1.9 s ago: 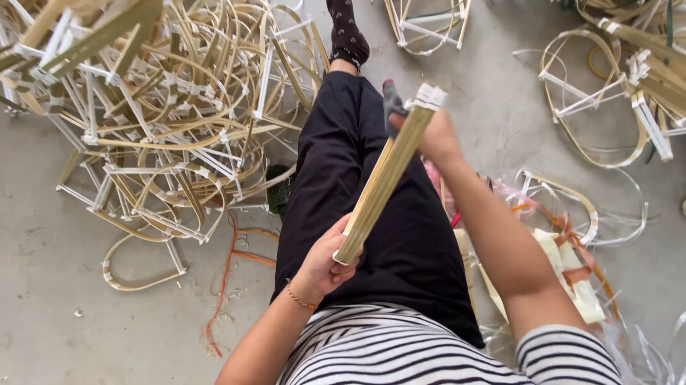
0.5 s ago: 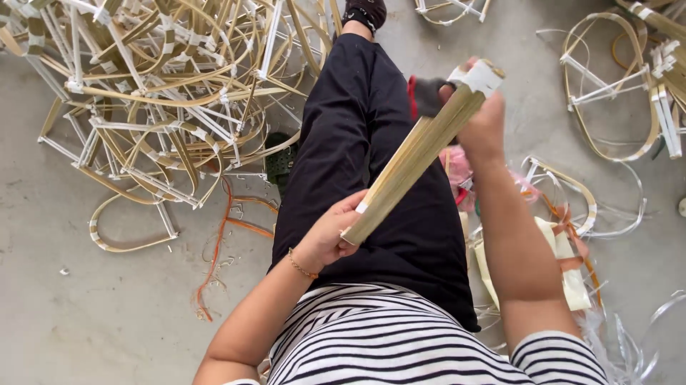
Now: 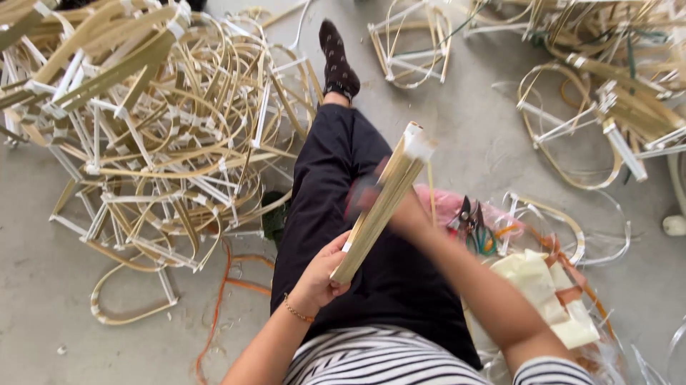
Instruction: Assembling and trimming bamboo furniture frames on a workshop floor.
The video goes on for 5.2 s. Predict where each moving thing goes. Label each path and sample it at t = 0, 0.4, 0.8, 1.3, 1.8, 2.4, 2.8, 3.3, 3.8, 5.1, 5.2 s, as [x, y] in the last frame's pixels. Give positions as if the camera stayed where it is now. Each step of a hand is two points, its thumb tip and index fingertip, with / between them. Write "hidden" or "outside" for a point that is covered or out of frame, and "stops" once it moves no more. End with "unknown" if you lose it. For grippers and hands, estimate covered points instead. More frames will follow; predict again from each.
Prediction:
U-shaped bamboo frame with white crossbar: [383, 203] [376, 188] [373, 190] [368, 202] [362, 243] [370, 275] [368, 293] [347, 248] [309, 227] [339, 237] [339, 237]
grey work glove with red cuff: [364, 201] [431, 200] hidden hidden hidden [422, 198] stops
smartphone: hidden hidden hidden hidden hidden hidden hidden outside outside [589, 321] [579, 322]
left hand: [353, 258]/[365, 236] [326, 234]/[327, 213] [331, 239]/[320, 223] [331, 249]/[317, 239] [305, 197]/[306, 179] [329, 273]/[345, 264] [402, 235]/[425, 215] [386, 195]/[392, 197] [328, 167]/[317, 176] [465, 234]/[488, 243] [463, 238]/[486, 248]
right hand: [379, 175]/[394, 156] [432, 187]/[429, 186] [454, 198]/[433, 184] [440, 201]/[424, 201] [421, 253]/[410, 246] [410, 227]/[404, 218] [391, 240]/[389, 228] [475, 251]/[480, 238] outside [476, 296]/[529, 263] [497, 294]/[532, 265]

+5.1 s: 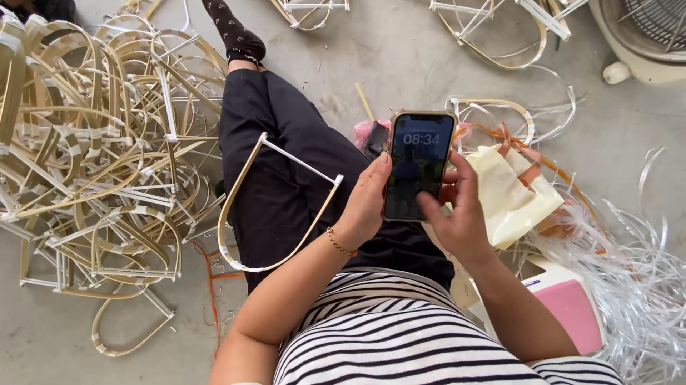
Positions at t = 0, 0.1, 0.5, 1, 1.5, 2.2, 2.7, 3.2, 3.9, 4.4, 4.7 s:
smartphone: [418, 166] [417, 171] [429, 174] [438, 172] [429, 173] [428, 173] [414, 169] [411, 168] [401, 165] stops
left hand: [384, 154]/[409, 154] [384, 159]/[409, 159] [395, 167]/[418, 172] [406, 178]/[423, 173] [393, 169]/[418, 173] [399, 177]/[416, 184] [387, 168]/[411, 172] stops
right hand: [419, 205]/[450, 155] [437, 196]/[456, 156] [422, 200]/[453, 150] [426, 189]/[455, 143] [440, 193]/[460, 139] [445, 156]/[462, 121] [430, 196]/[451, 144] [422, 199]/[448, 140] [414, 207]/[447, 138] [416, 201]/[449, 137] [421, 200]/[448, 139]

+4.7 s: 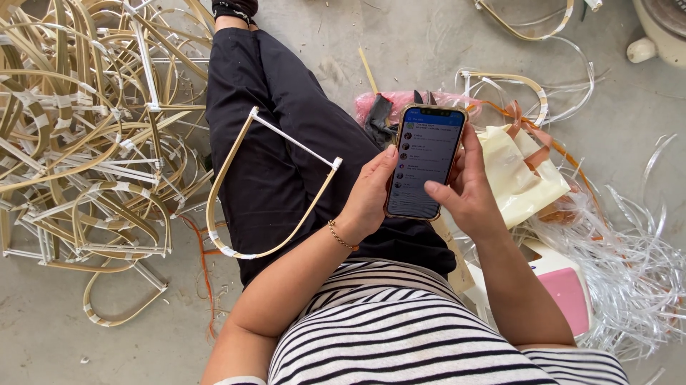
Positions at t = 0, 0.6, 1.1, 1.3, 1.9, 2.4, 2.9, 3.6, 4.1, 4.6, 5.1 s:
U-shaped bamboo frame with white crossbar: [267, 186] [267, 186] [267, 186] [267, 186] [267, 186] [267, 186] [267, 186] [276, 188] [304, 210] [321, 241] [305, 260]
smartphone: [424, 163] [432, 171] [430, 168] [431, 167] [434, 158] [443, 165] [505, 166] [492, 163] stops
red-handled pruning shears: [424, 113] [424, 113] [424, 113] [424, 113] [424, 113] [424, 113] [424, 113] [424, 113] [424, 113] [425, 126] [403, 151]
left hand: [392, 148]/[416, 154] [398, 158]/[421, 163] [396, 155]/[420, 162] [395, 153]/[419, 159] [400, 152]/[420, 160] [404, 154]/[419, 163] [263, 122]/[251, 102] [261, 121]/[260, 121] [335, 136]/[343, 129] [340, 139]/[348, 135] [325, 155]/[336, 148]
right hand: [430, 187]/[465, 120] [454, 142]/[465, 117] [451, 174]/[453, 141] [436, 200]/[434, 161] [410, 198]/[436, 147] [448, 188]/[441, 161] [526, 170]/[502, 163] [474, 169]/[494, 163] [420, 160]/[448, 141] [423, 161]/[421, 141] [415, 173]/[409, 148]

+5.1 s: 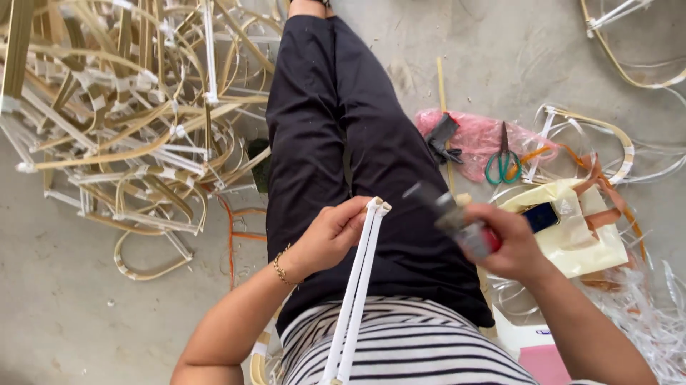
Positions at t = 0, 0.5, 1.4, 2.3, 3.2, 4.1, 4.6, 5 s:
U-shaped bamboo frame with white crossbar: [322, 305] [318, 301] [387, 142] [476, 194] [300, 200] [154, 53] stops
red-handled pruning shears: [456, 219] [454, 183] hidden [450, 148] [450, 148] [468, 160] [457, 146] [457, 146]
left hand: [371, 212]/[384, 205] [357, 204]/[370, 196] [312, 153]/[310, 125] [369, 260]/[362, 221] [237, 145]/[276, 138] [140, 173]/[115, 162] [334, 141]/[307, 113] [327, 139]/[301, 114]
right hand: [462, 246]/[464, 219] [453, 217]/[456, 184] [432, 181]/[429, 154] [459, 169]/[455, 137] [421, 267]/[422, 254] [478, 157]/[469, 152] [424, 60]/[431, 42] outside

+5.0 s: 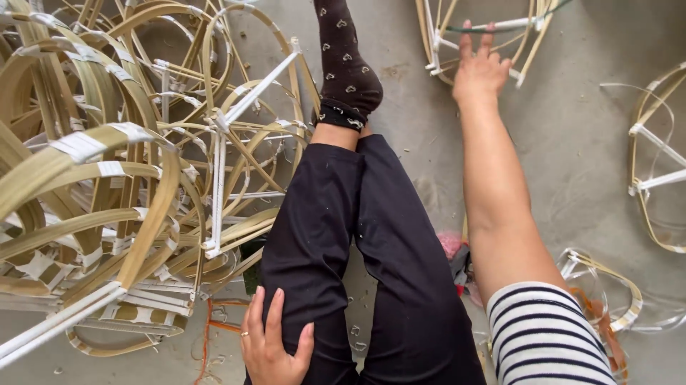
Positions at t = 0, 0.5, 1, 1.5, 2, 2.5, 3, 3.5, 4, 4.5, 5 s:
grey work glove with red cuff: [461, 264] [461, 264] [461, 264] [461, 264] [461, 264] [461, 264] [461, 264] [457, 277] outside [471, 260] [471, 260]
U-shaped bamboo frame with white crossbar: [485, 32] [482, 146] [645, 262] [375, 364] outside [371, 349] [333, 297] [354, 280] [432, 327] [311, 312] [324, 328]
U-shaped bamboo frame with white crossbar: hidden [476, 157] [453, 189] stops
U-shaped bamboo frame with white crossbar: hidden [489, 170] [460, 205] stops
left hand: [309, 323]/[279, 292] [319, 311]/[293, 282] [321, 332]/[299, 310] outside outside outside/[366, 370] [376, 370]/[387, 349] [374, 373]/[382, 341] outside/[414, 383] outside/[395, 376] outside/[407, 368]
right hand: [465, 72]/[474, 21] [487, 244]/[490, 217] outside outside outside outside [445, 285]/[448, 275] [452, 294]/[451, 288] outside [488, 344]/[494, 334] [486, 380]/[509, 364]

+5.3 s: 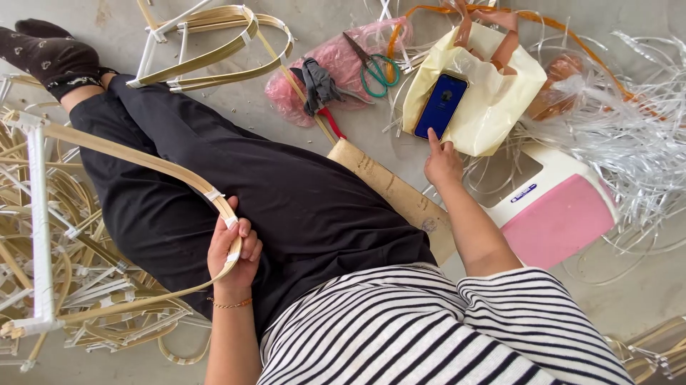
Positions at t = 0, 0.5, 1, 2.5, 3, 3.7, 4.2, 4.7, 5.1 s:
grey work glove with red cuff: [318, 86] [318, 86] [318, 86] [308, 101] [215, 227] [222, 211] [201, 241] [151, 170] [222, 257]
U-shaped bamboo frame with white crossbar: [123, 219] [125, 228] [128, 226] [198, 183] [240, 189] [167, 207] [206, 220] [178, 225] [48, 257]
left hand: [233, 225]/[234, 200] [232, 230]/[233, 205] [234, 232]/[234, 207] [213, 242]/[218, 215] [214, 263]/[212, 253] [213, 284]/[209, 245] [213, 290]/[203, 258] [222, 294]/[219, 273] [107, 324]/[67, 328]
right hand: [430, 159]/[432, 129] [430, 139]/[455, 121] [422, 125]/[469, 113] [307, 97]/[303, 87] [193, 242]/[169, 189] [175, 194]/[168, 200] [173, 256]/[155, 230] [118, 194]/[114, 131] [184, 271]/[178, 236]

